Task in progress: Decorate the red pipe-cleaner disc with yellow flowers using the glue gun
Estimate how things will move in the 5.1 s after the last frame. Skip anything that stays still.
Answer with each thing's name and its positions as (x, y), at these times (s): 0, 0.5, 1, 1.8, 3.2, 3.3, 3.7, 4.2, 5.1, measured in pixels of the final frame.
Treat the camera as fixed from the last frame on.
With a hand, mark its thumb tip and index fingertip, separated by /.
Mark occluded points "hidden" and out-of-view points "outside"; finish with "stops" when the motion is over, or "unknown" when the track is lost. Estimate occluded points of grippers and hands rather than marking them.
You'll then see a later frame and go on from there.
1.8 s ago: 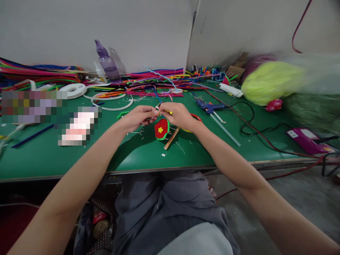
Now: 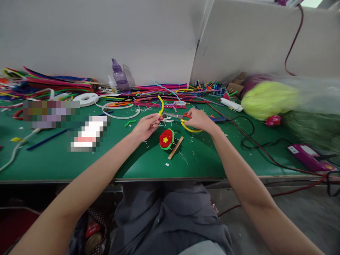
yellow pipe-cleaner flower: (161, 111) (153, 104) (153, 105) (162, 109) (165, 116) (166, 117) (167, 119) (169, 122) (168, 124)
scissors with red and yellow handles: (183, 120) (184, 118) (181, 118) (178, 120) (181, 124) (181, 123) (181, 129) stops
left hand: (161, 116)/(160, 116) (155, 109)/(152, 111) (155, 110)/(153, 110) (162, 115)/(159, 117) (166, 117)/(164, 119) (166, 118)/(165, 119) (168, 120)/(168, 122) (171, 123)/(169, 126) (170, 126)/(167, 130)
right hand: (186, 123)/(188, 119) (180, 121)/(184, 117) (176, 124)/(185, 123) (171, 126)/(179, 124) (180, 127)/(183, 124) (182, 127)/(184, 124) (178, 120)/(178, 117) (172, 124)/(166, 123) (172, 126)/(167, 127)

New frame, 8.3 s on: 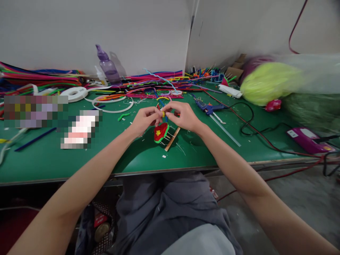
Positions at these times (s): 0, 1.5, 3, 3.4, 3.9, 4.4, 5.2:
right hand: (167, 114)/(162, 115) (167, 113)/(163, 116) (167, 116)/(168, 119) (165, 114)/(165, 118) (164, 111)/(164, 118) (167, 114)/(166, 119) (164, 114)/(162, 114)

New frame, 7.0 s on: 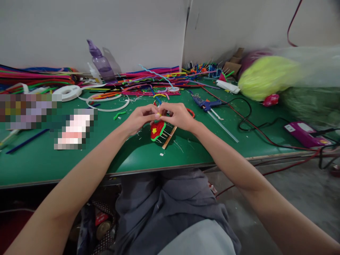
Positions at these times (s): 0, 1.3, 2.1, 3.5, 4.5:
left hand: (161, 117)/(157, 118) (158, 110)/(155, 115) (159, 111)/(156, 115) (160, 113)/(157, 114) (162, 117)/(155, 121)
right hand: (158, 117)/(160, 117) (160, 112)/(154, 109) (161, 113)/(154, 109) (162, 108)/(161, 113) (158, 113)/(168, 119)

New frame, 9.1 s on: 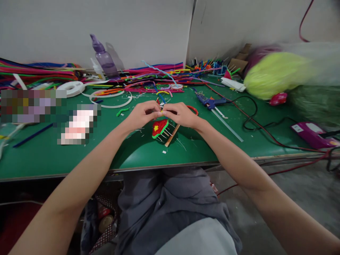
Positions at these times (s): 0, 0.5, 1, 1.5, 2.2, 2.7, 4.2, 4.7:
yellow pipe-cleaner flower: (162, 112) (162, 110) (162, 111) (160, 109) (161, 108) stops
left hand: (164, 114)/(160, 117) (164, 111)/(160, 115) (165, 111)/(160, 116) (165, 114)/(161, 105) (161, 111)/(162, 108) (159, 110)/(160, 107) (162, 107)/(162, 114) (163, 109)/(160, 109)
right hand: (161, 112)/(168, 118) (162, 110)/(168, 115) (159, 110)/(170, 116) (161, 108)/(166, 116) (162, 107)/(167, 115) (161, 105)/(166, 111) stops

